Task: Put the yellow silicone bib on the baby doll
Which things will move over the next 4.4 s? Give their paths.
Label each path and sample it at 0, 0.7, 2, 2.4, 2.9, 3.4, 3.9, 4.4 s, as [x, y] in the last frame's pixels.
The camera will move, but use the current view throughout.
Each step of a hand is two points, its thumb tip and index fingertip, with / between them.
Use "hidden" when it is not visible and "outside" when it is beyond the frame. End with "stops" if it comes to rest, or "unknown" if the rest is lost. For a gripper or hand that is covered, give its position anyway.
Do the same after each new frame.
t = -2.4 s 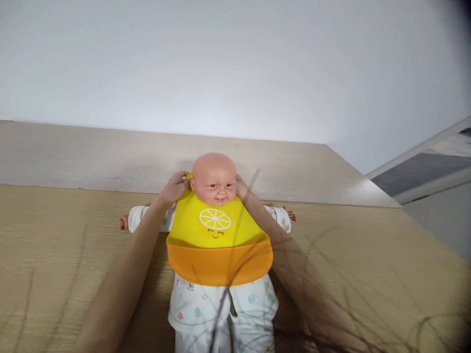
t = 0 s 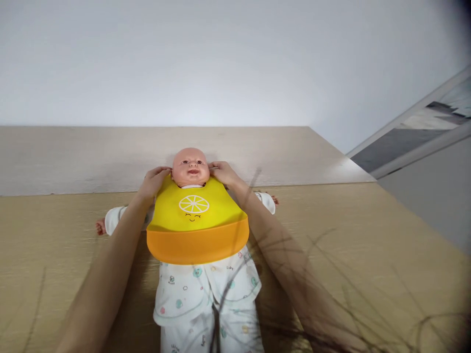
left hand: [173, 171]/[172, 173] [169, 178]/[168, 174] [173, 179]/[173, 170] [176, 183]/[173, 167] [178, 187]/[173, 169] [176, 182]/[176, 170] stops
right hand: [207, 173]/[203, 173] [209, 177]/[203, 170] [211, 176]/[202, 164] [211, 180]/[202, 163] [209, 181]/[201, 163] [205, 182]/[200, 166] [211, 180]/[203, 163] [210, 180]/[203, 163]

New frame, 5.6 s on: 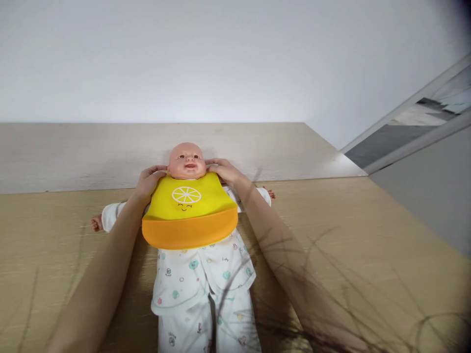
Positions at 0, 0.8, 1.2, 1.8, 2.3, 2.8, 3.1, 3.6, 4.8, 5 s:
left hand: [168, 174]/[168, 170] [165, 175]/[168, 165] [167, 175]/[168, 167] [172, 169]/[168, 173] [168, 169]/[167, 170] [166, 170]/[166, 165] [160, 172]/[164, 167] [149, 199]/[147, 183] [145, 279]/[145, 264] [145, 286]/[142, 287]

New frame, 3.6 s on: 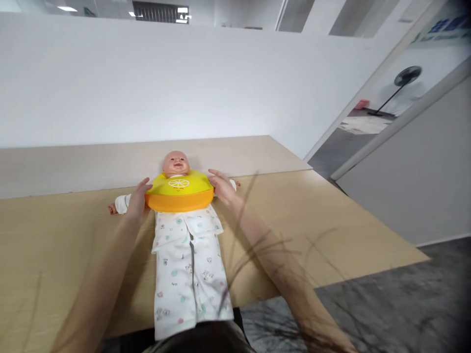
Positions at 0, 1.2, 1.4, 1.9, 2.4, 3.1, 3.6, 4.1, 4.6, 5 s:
left hand: [152, 185]/[150, 178] [149, 244]/[149, 235] [149, 246]/[147, 249] [156, 265]/[159, 266] [154, 266]/[162, 256] outside/[193, 340] [189, 347]/[192, 319] [191, 336]/[195, 312] [190, 333]/[190, 310] [190, 334]/[189, 312]
right hand: [209, 178]/[208, 171] [216, 226]/[217, 222] [216, 226]/[217, 222] [216, 227]/[217, 224] [214, 227]/[217, 225] [226, 244]/[224, 242] [226, 245]/[224, 245] [218, 241]/[218, 228] [220, 243]/[216, 236] [222, 247]/[218, 241]

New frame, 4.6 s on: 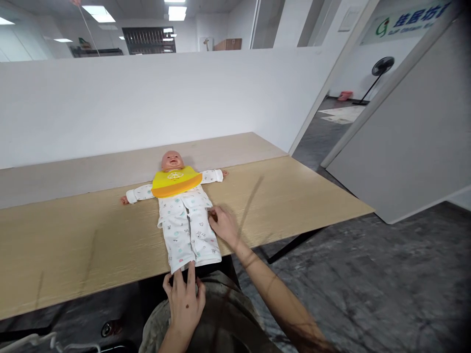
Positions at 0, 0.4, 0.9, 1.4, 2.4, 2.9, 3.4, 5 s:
left hand: [192, 277]/[192, 262] [193, 277]/[191, 264] [192, 279]/[192, 264] [191, 280]/[194, 266] [157, 242]/[165, 233] [160, 232]/[161, 228] stops
right hand: [213, 217]/[209, 213] [214, 219]/[210, 215] [213, 282]/[200, 275] [208, 281]/[199, 260] [214, 226]/[204, 224] [213, 215]/[208, 209] [210, 216]/[207, 210] [219, 178]/[218, 178]

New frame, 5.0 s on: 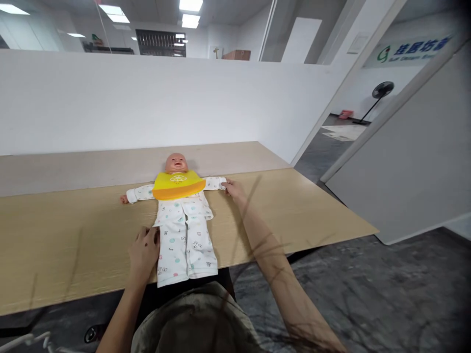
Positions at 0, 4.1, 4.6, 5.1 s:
right hand: [222, 184]/[221, 184] [216, 184]/[221, 181] [211, 188]/[225, 173] [211, 186]/[223, 173]

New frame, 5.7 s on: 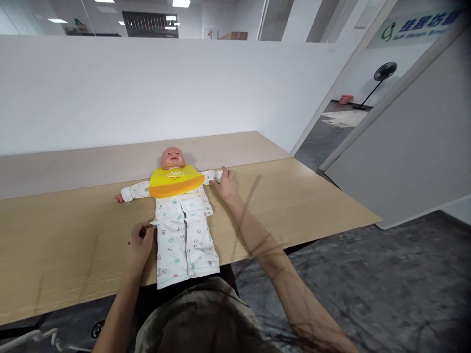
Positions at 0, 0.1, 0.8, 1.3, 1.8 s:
left hand: [148, 228]/[150, 228] [140, 220]/[144, 222] [140, 198]/[138, 192] [145, 168]/[143, 166] unknown
right hand: [212, 181]/[222, 169] [215, 182]/[221, 172] [209, 186]/[206, 185] [201, 161]/[198, 159] [185, 156]/[185, 158]

